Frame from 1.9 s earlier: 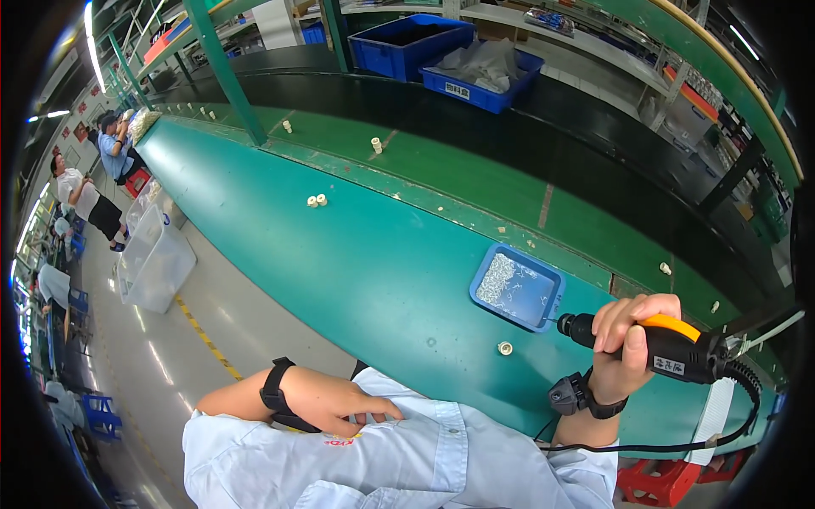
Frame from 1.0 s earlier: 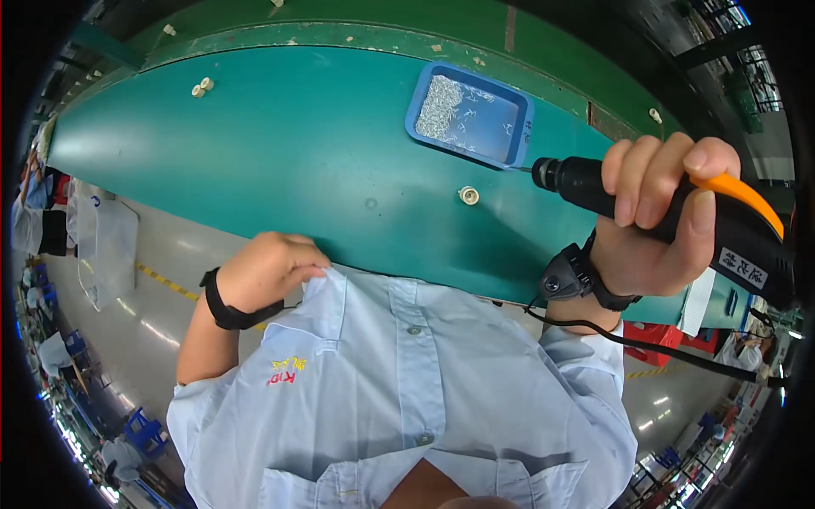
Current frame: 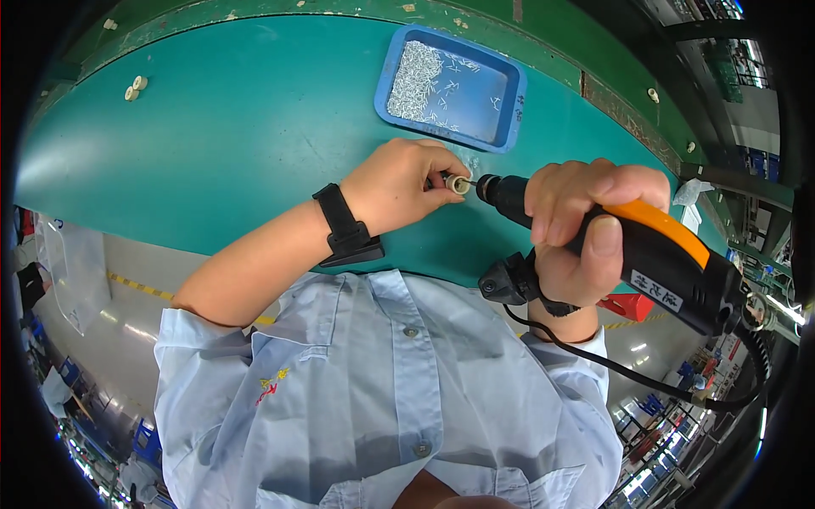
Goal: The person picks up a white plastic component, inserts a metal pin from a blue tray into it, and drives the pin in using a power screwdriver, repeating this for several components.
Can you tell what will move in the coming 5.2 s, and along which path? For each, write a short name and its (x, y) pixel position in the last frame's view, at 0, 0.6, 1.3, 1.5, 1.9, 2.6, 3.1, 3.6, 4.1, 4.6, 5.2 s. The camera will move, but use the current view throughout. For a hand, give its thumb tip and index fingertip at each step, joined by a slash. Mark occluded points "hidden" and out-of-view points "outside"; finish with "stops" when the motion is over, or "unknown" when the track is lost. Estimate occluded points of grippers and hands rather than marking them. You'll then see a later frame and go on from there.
black and orange power screwdriver: (624, 242) (610, 203) (641, 128) (652, 143) (680, 159) (677, 261) (657, 263) (634, 238) (614, 228) (639, 232) (673, 242)
white plastic component: (458, 185) (458, 183) (459, 182) (459, 182) (459, 182) (459, 182) (458, 183) (457, 184) (457, 184) (456, 194) (390, 13)
left hand: (451, 197)/(465, 177) (455, 197)/(465, 180) (469, 169)/(475, 135) (489, 128)/(499, 106) (490, 106)/(486, 102) (470, 169)/(475, 158) (470, 195)/(477, 176) (454, 200)/(465, 178) (457, 202)/(467, 178) (451, 200)/(459, 178) outside
right hand: (610, 229)/(606, 179) (596, 185)/(586, 153) (623, 83)/(620, 70) (651, 107)/(639, 85) (683, 117)/(680, 101) (718, 281)/(715, 212) (684, 269)/(674, 206) (635, 214)/(618, 168) (581, 194)/(576, 166) (634, 226)/(623, 188) (648, 204)/(660, 196)

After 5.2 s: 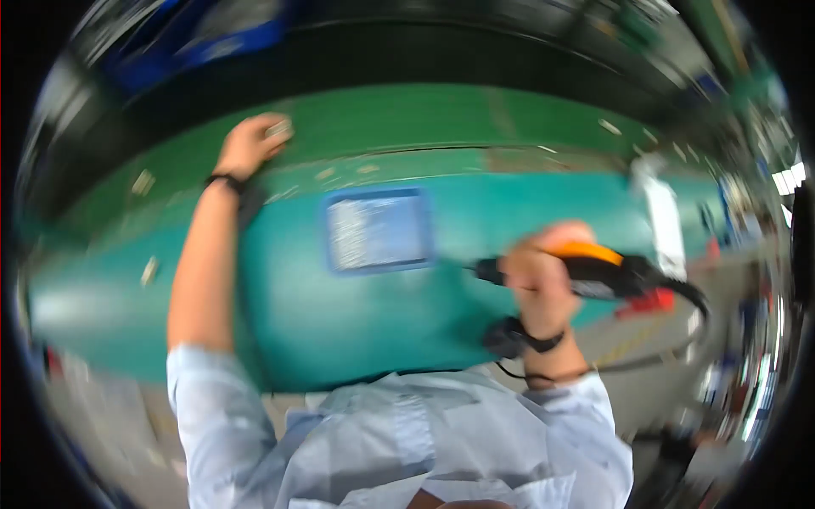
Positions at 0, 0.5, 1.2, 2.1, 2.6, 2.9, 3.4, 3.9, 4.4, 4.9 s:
black and orange power screwdriver: (573, 271) (568, 237) (468, 232) (490, 343) (440, 342) (430, 340) (446, 344) (476, 247) (509, 324) (488, 364)
white plastic component: (401, 191) (394, 100) stops
white plastic component: (279, 130) (313, 200) (395, 335) (392, 331) (389, 320) (390, 321) (390, 327) (388, 340) stops
left hand: (281, 138)/(280, 123) (308, 210)/(304, 196) (405, 343)/(400, 323) (405, 318)/(397, 304) (400, 330)/(396, 310) (401, 328)/(399, 310) (409, 333)/(404, 316) (408, 332)/(400, 300) (397, 313)/(395, 306) (402, 325)/(395, 319)
right hand: (531, 257)/(544, 241) (523, 222)/(530, 206) (429, 216)/(429, 203) (536, 354)/(494, 306) (429, 340)/(421, 295) (403, 332)/(408, 299) (451, 353)/(437, 304) (459, 226)/(448, 213) (593, 337)/(545, 293) (552, 393)/(511, 348)

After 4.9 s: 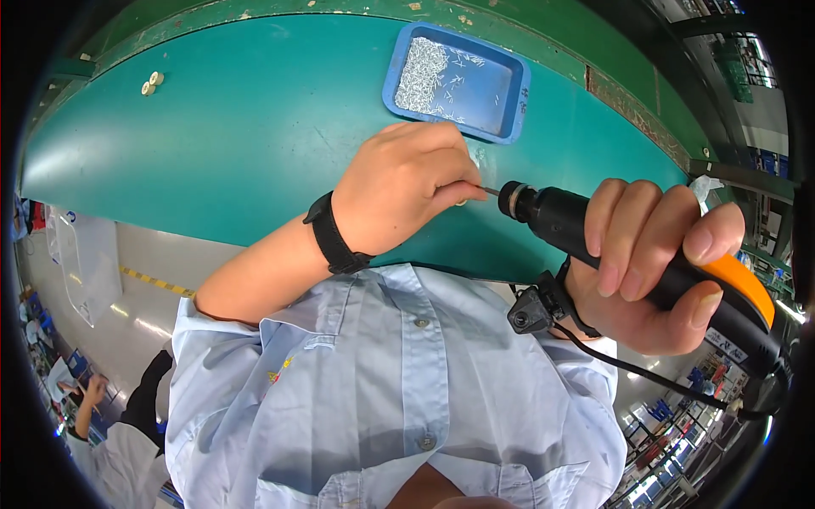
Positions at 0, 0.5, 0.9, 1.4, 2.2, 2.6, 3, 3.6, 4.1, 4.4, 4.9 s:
black and orange power screwdriver: (656, 261) (643, 274) (626, 259) (597, 231) (559, 227) (585, 212) (660, 230) (685, 165) (661, 144) (672, 148) (675, 195)
white plastic component: (461, 202) (459, 200) (458, 198) (458, 195) (460, 201) (458, 200) outside outside stops
white plastic component: outside outside outside outside outside outside outside (412, 17) (444, 202) (452, 200) (452, 200)
left hand: (472, 194)/(468, 183) (472, 203)/(465, 193) (461, 209)/(474, 182) (457, 208)/(461, 185) (458, 216)/(455, 198) (456, 210)/(456, 193) outside (421, 61)/(426, 43) (446, 226)/(453, 185) (457, 146)/(466, 130) (432, 157)/(443, 142)
right hand: (712, 322)/(705, 245) (697, 331)/(695, 254) (655, 275)/(639, 211) (585, 208)/(577, 167) (540, 216)/(545, 187) (602, 226)/(590, 175) (678, 228)/(665, 190) (699, 136)/(678, 102) (629, 94)/(626, 78) (639, 123)/(646, 108) (654, 182)/(651, 166)

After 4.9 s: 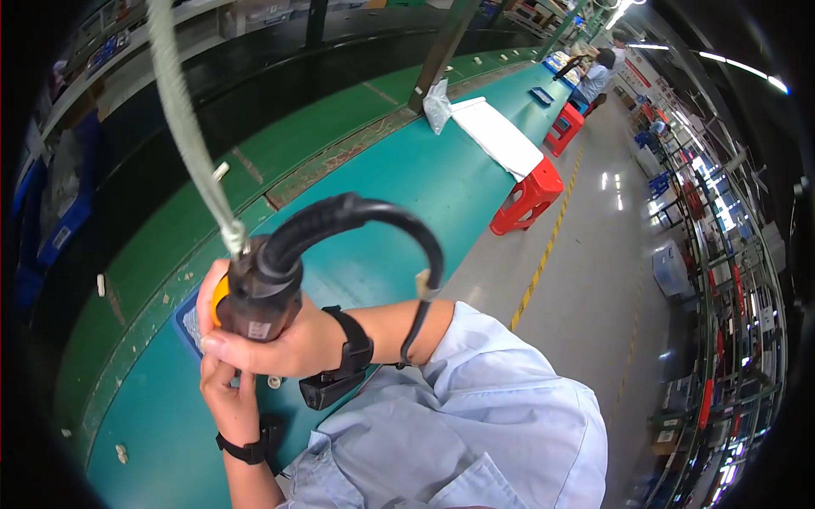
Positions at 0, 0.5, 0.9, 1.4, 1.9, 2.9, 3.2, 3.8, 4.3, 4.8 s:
black and orange power screwdriver: (257, 293) (282, 301) (272, 318) (270, 379) (263, 370) (227, 381) (223, 266) (232, 390) (245, 399) (251, 378)
white plastic component: (274, 380) (274, 380) (274, 380) (274, 380) (274, 380) (274, 377) (276, 379) (253, 394) (253, 394) (273, 379)
left hand: (248, 364)/(241, 353) (248, 370)/(243, 365) (262, 375)/(253, 362) (286, 381)/(280, 377) (291, 372)/(275, 358) (294, 373)/(285, 364) (296, 377)/(279, 355) (273, 374)/(263, 367) (292, 379)/(274, 365) (297, 377)/(285, 362)
right hand: (211, 344)/(217, 325) (264, 293)/(252, 284) (250, 312)/(244, 301) (292, 389)/(254, 359) (262, 362)/(235, 339) (216, 384)/(212, 359) (200, 254)/(194, 249) (241, 400)/(213, 369) (252, 408)/(227, 377) (235, 387)/(233, 353)

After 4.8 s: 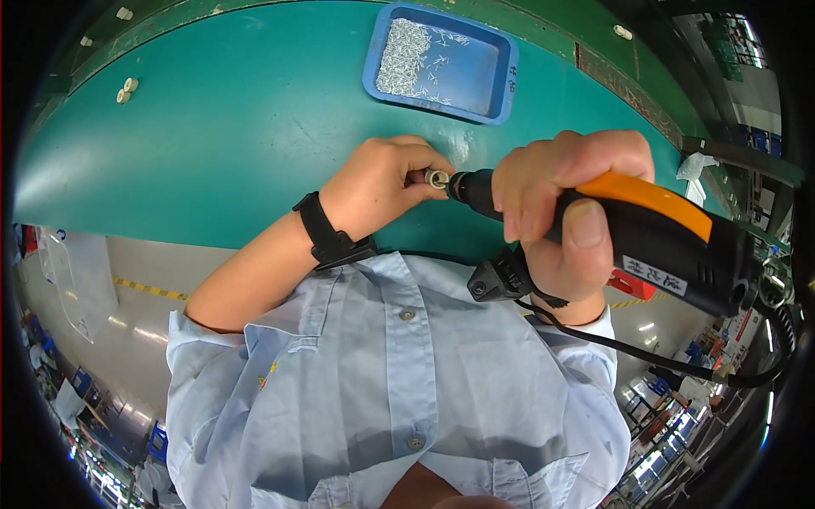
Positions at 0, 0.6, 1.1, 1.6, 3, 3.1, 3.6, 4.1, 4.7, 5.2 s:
black and orange power screwdriver: (605, 227) (587, 229) (684, 246) (656, 218) (627, 81) (649, 115) (668, 129) (665, 233) (609, 204) (552, 167)
white plastic component: (437, 178) (435, 180) outside outside hidden hidden hidden hidden hidden hidden
white plastic component: hidden hidden outside hidden (412, 163) (410, 162) (410, 162) (410, 162) (410, 162) (418, 158)
left hand: (440, 196)/(447, 172) (439, 197)/(449, 178) (379, 4)/outside outside (420, 178)/(417, 144) (423, 156)/(425, 118) (475, 85)/(471, 81) (447, 157)/(455, 147) (422, 167)/(424, 140) (424, 174)/(426, 150)
right hand: (586, 212)/(573, 155) (505, 216)/(525, 183) (707, 266)/(701, 209) (670, 199)/(662, 176) (602, 34)/(595, 18) (639, 68)/(627, 43) (676, 86)/(665, 60) (732, 296)/(730, 217) (656, 220)/(620, 127) (533, 133)/(514, 88)

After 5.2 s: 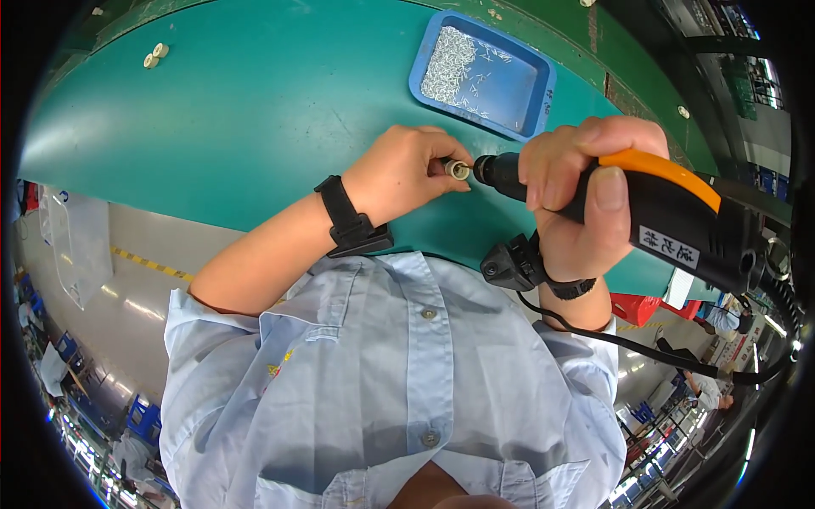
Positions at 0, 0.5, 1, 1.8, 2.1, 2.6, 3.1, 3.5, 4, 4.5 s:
black and orange power screwdriver: (618, 207) (610, 206) (691, 200) (687, 270) (677, 276) (678, 275) (678, 262) (672, 257) (658, 227) (653, 209)
left hand: (461, 186)/(466, 163) (465, 192)/(471, 171) (465, 190)/(471, 167) (482, 183)/(493, 174) (482, 194)/(480, 182) (482, 190)/(478, 179) (485, 186)/(478, 174) (486, 190)/(482, 184) (475, 183)/(479, 153) (458, 186)/(469, 166)
right hand: (612, 178)/(591, 129) (604, 180)/(586, 151) (728, 193)/(701, 136) (725, 333)/(722, 252) (713, 351)/(713, 274) (726, 351)/(728, 278) (731, 327)/(729, 245) (730, 320)/(723, 237) (692, 228)/(665, 155) (635, 190)/(611, 137)

